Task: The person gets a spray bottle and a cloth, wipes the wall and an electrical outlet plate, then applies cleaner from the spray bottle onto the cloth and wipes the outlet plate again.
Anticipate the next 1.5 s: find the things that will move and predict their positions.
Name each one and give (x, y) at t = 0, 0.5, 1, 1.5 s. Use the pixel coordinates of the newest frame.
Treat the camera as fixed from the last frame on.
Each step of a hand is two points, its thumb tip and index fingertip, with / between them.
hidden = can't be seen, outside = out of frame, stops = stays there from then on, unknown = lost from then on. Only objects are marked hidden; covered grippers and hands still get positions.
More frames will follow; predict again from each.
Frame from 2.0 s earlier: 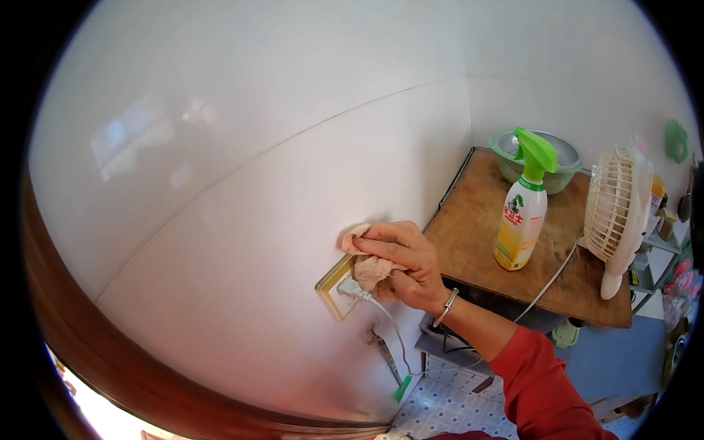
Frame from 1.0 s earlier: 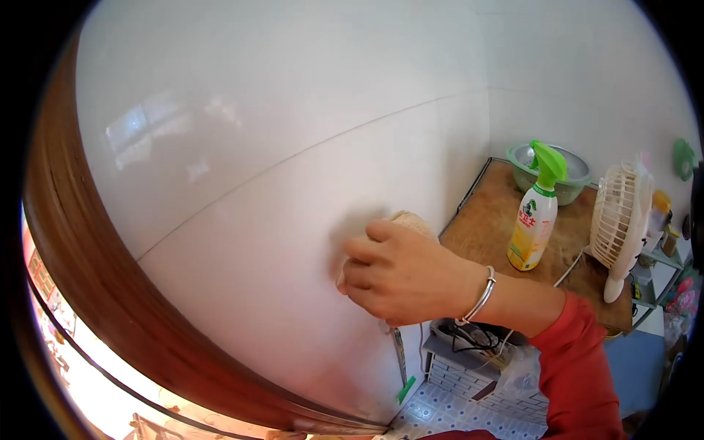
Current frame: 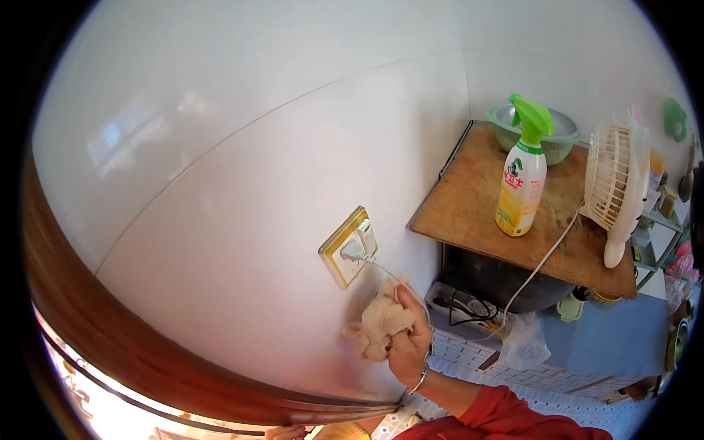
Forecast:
beige cloth: (381, 321) (326, 339) (356, 305) (357, 299)
right hand: (391, 320)/(390, 291) (346, 342)/(330, 312) (365, 301)/(365, 267) (374, 298)/(369, 264)

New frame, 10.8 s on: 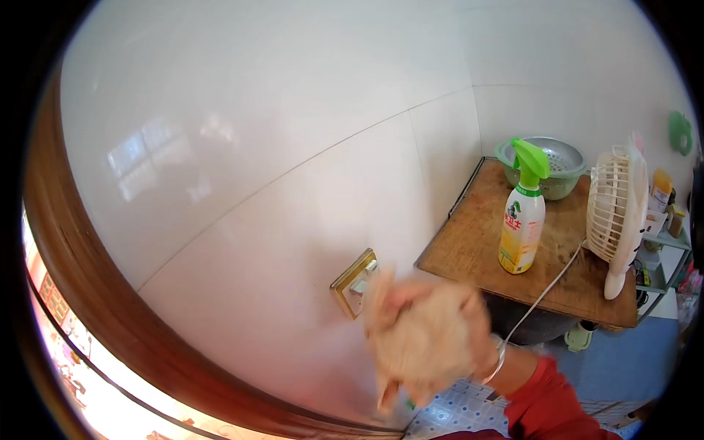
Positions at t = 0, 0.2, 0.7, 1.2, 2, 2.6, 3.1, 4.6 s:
beige cloth: (420, 341) (386, 407) (396, 407) (351, 395) (371, 373) (374, 394) (368, 373) (362, 365)
left hand: outside (346, 425)/(336, 405) (353, 407)/(348, 408) (290, 360)/(281, 355) (339, 303)/(340, 277) (336, 352)/(336, 334) (330, 311)/(337, 286) (337, 294)/(342, 278)
right hand: (412, 323)/(384, 293) (378, 403)/(357, 383) (408, 387)/(382, 389) (367, 395)/(357, 380) (373, 408)/(370, 404) (382, 413)/(376, 416) (376, 404)/(377, 407) (378, 410)/(378, 413)

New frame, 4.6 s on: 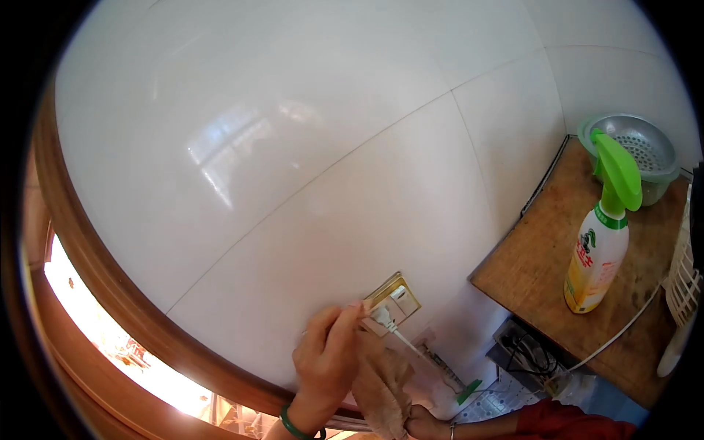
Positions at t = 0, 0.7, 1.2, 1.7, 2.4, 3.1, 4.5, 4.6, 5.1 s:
beige cloth: (380, 383) (377, 381) (374, 385) (379, 379) (381, 380) (391, 377) (395, 379) (392, 380) (391, 386)
left hand: (352, 321)/(355, 309) (355, 325)/(362, 308) (346, 327)/(358, 308) (357, 311)/(366, 304) (346, 318)/(360, 299) (373, 299)/(388, 280) (371, 301)/(385, 284) (372, 301)/(386, 284) (347, 327)/(346, 319)
right hand: (397, 418)/(395, 421) (387, 420)/(382, 421) (380, 425)/(375, 425) (384, 424)/(378, 421) (392, 417)/(389, 415) (391, 417)/(388, 413) (399, 418)/(393, 414) (396, 416)/(390, 412) (399, 426)/(395, 418)

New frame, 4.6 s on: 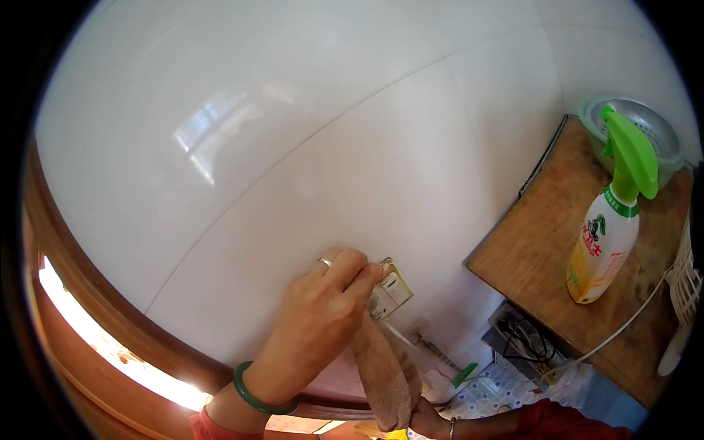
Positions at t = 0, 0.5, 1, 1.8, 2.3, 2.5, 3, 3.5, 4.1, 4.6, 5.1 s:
beige cloth: (385, 372) (384, 378) (408, 412) (407, 424) (489, 362) (487, 363) (450, 358) (438, 369) (449, 383) (449, 381) (443, 382)
left hand: (358, 292)/(373, 274) (334, 320)/(331, 313) (411, 379)/(404, 366) (384, 418)/(381, 408) (490, 425)/(495, 382) (498, 412)/(506, 379) (482, 376)/(484, 380) (473, 389)/(466, 412) (478, 402)/(468, 421) (474, 398)/(459, 407) (466, 394)/(457, 400)
right hand: (391, 406)/(385, 402) (395, 417)/(390, 408) (402, 425)/(399, 420) (411, 434)/(406, 406) (478, 324)/(474, 275) (455, 272)/(440, 250) (377, 274)/(374, 271) (406, 260)/(411, 261) (418, 290)/(425, 288) (417, 303)/(418, 302) (393, 295)/(397, 295)

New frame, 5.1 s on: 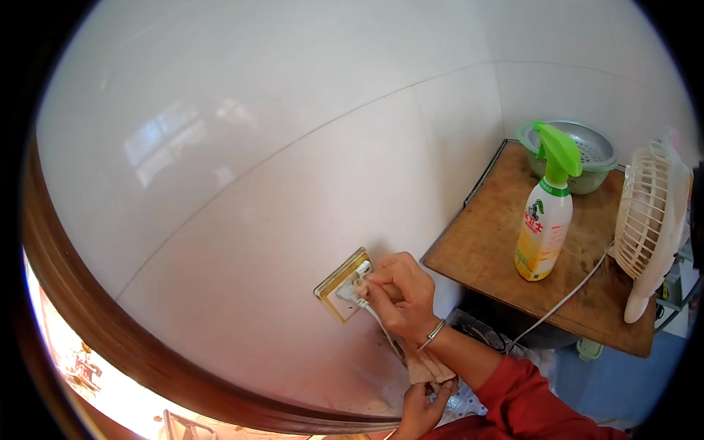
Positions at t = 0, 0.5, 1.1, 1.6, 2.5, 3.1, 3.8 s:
beige cloth: (424, 363) (438, 369) (440, 369) (419, 360) (428, 369) (431, 361) (443, 362)
left hand: (444, 379)/(435, 388) (456, 389)/(444, 398) (455, 387)/(444, 390) (440, 381)/(436, 385) (442, 383)/(446, 386) (434, 384)/(436, 387) (433, 400)/(428, 379)
right hand: (371, 279)/(376, 277) (396, 289)/(401, 286) (393, 293)/(399, 291) (376, 267)/(386, 269) (379, 284)/(390, 287) (415, 317)/(419, 314) (447, 325)/(420, 344)

